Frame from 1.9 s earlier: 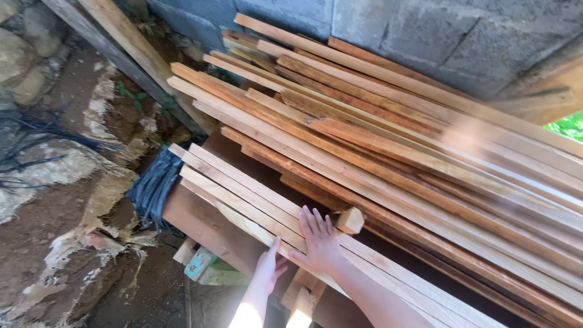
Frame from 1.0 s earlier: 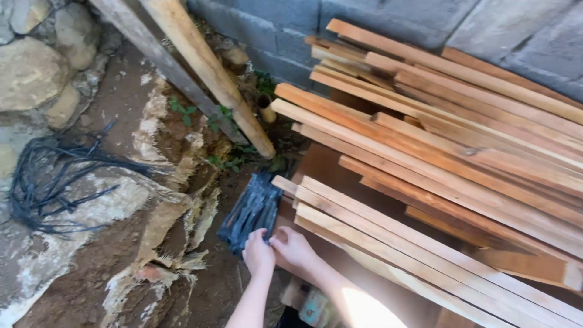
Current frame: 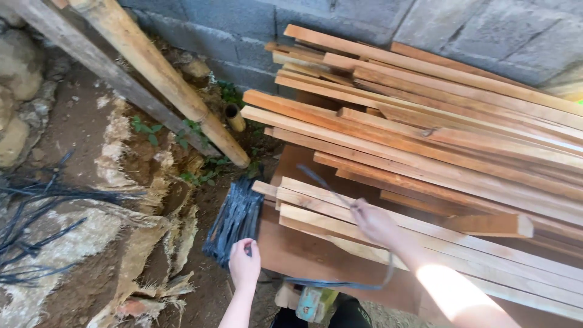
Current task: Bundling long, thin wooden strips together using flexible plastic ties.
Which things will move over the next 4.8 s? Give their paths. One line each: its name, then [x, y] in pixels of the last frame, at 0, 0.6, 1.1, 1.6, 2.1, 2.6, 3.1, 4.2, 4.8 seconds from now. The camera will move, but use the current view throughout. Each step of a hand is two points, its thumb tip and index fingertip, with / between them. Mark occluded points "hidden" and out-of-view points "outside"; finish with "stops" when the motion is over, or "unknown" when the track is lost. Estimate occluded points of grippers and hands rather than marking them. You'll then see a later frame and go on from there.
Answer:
bundle of pale wooden strips: [424, 251] [424, 251] [405, 256] [527, 275] stops
black plastic tie: [387, 260] [392, 246] [400, 251] [396, 254] [414, 265] [440, 279] [442, 264] [438, 234] [423, 218]
left hand: [254, 245]/[252, 243] [334, 259]/[348, 255] [370, 264]/[378, 257] [379, 272]/[385, 265] [391, 274]/[388, 275] [428, 300]/[424, 290] [429, 303]/[426, 289] [415, 297]/[423, 289] [456, 299]/[463, 293]
right hand: [353, 210]/[355, 212] [405, 206]/[414, 225] [400, 218]/[402, 220] [403, 215]/[395, 218] [424, 231]/[416, 224] [451, 262]/[448, 255] [457, 254]/[452, 249] [458, 239]/[453, 231] [445, 236]/[443, 224]

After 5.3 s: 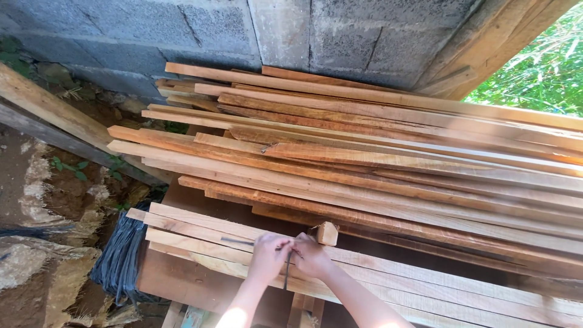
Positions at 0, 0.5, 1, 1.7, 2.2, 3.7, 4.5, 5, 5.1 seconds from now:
black plastic tie: [288, 255] [289, 256] [283, 259] [283, 265] [281, 266] [280, 251] [281, 259] stops
left hand: [292, 246]/[293, 243] [280, 259]/[284, 259] [281, 264]/[285, 266] [284, 268]/[286, 268] [282, 262]/[283, 266] [273, 224]/[279, 225] [283, 240]/[281, 250] [286, 243]/[285, 255] [283, 245]/[284, 256]
right hand: [294, 254]/[289, 252] [291, 247]/[289, 250] [286, 250]/[293, 246] [292, 262]/[291, 264] [283, 256]/[284, 254] [286, 224]/[292, 234] [289, 222]/[291, 229] [281, 224]/[288, 232] [282, 228]/[289, 239]

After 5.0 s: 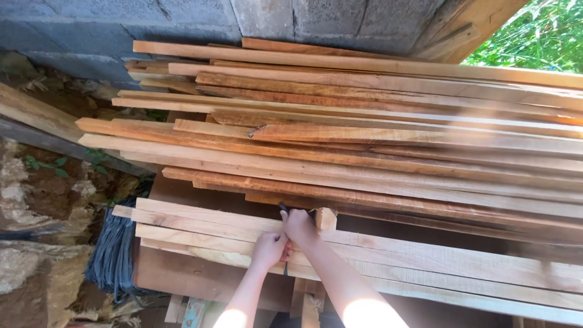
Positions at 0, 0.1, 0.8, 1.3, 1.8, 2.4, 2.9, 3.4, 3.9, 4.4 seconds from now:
bundle of pale wooden strips: [355, 261] [355, 261] [357, 272] [358, 275] [360, 272] [357, 271] [358, 271] [354, 273] stops
left hand: [290, 237]/[291, 250] [287, 239]/[289, 251] [285, 252]/[288, 265] [288, 247]/[292, 261] [289, 249]/[290, 256] [291, 247]/[289, 262] [287, 249]/[291, 264] [288, 244]/[288, 260] stops
right hand: [283, 216]/[291, 223] [285, 220]/[293, 231] [291, 230]/[297, 233] [288, 226]/[285, 239] [289, 223]/[287, 231] [292, 225]/[289, 231] [290, 225]/[289, 232] [294, 216]/[289, 228] [290, 244]/[294, 237] [295, 222]/[289, 232]

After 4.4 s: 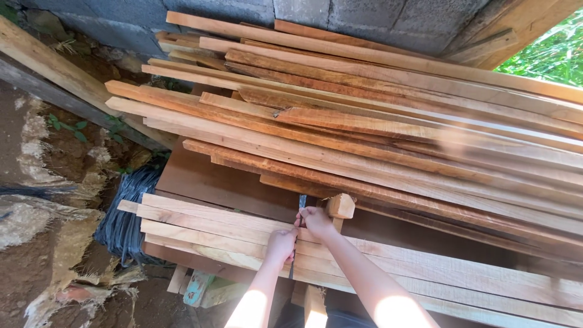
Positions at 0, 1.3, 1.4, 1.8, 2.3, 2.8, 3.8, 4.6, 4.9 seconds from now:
bundle of pale wooden strips: [360, 266] [346, 266] [347, 265] [348, 266] [349, 268] [364, 272] stops
left hand: [294, 231]/[296, 241] [290, 235]/[294, 247] [291, 235]/[296, 246] [292, 234]/[296, 251] [297, 234]/[299, 249] [297, 233]/[299, 253] [266, 278]/[274, 278] [288, 227]/[294, 222] [287, 231]/[287, 231]
right hand: [303, 208]/[296, 217] [298, 205]/[292, 210] [298, 206]/[293, 211] [301, 218]/[300, 221] [302, 222]/[307, 226] [304, 226]/[304, 230] [299, 216]/[298, 219] [297, 224]/[293, 230] [296, 220]/[295, 223]

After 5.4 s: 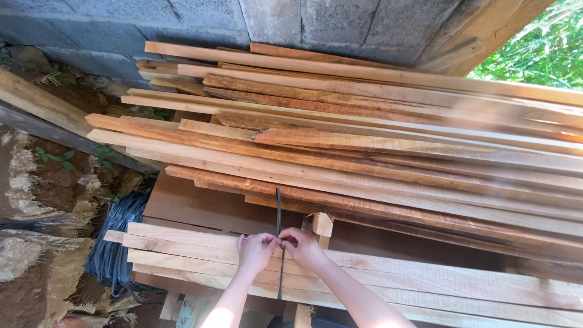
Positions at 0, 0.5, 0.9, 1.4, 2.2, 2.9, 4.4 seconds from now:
left hand: [276, 241]/[274, 244] [277, 245]/[275, 248] [275, 245]/[276, 246] [266, 240]/[264, 241] [285, 241]/[281, 241] [286, 244]/[284, 245] [269, 267]/[278, 270]
right hand: [284, 243]/[281, 239] [288, 244]/[284, 247] [283, 248]/[285, 243] [291, 255]/[296, 257] [289, 225]/[282, 230] [279, 224]/[272, 224] [270, 262]/[270, 241]

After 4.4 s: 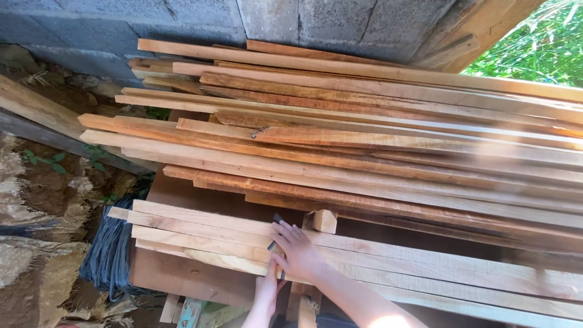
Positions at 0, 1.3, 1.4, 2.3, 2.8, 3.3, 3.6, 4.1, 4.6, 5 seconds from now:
bundle of pale wooden strips: [351, 266] [356, 234] stops
black plastic tie: hidden hidden hidden [132, 249] [140, 257] [192, 234] [261, 235] [379, 254] [478, 285] [487, 281]
left hand: [272, 261]/[280, 264] [295, 271]/[269, 254] [290, 277]/[269, 257] [113, 265]/[120, 254] [128, 264]/[131, 252] [131, 263]/[131, 259] [199, 259]/[201, 253] [312, 264]/[315, 257] [407, 274]/[399, 257] [467, 288]/[443, 234]
right hand: [273, 255]/[273, 235] [316, 277]/[315, 241] [306, 273]/[304, 245] [138, 248]/[150, 242] [139, 260]/[142, 250] [192, 241]/[193, 244] [260, 243]/[261, 246] [375, 256]/[371, 275] [472, 289]/[461, 282] [490, 295]/[467, 310]

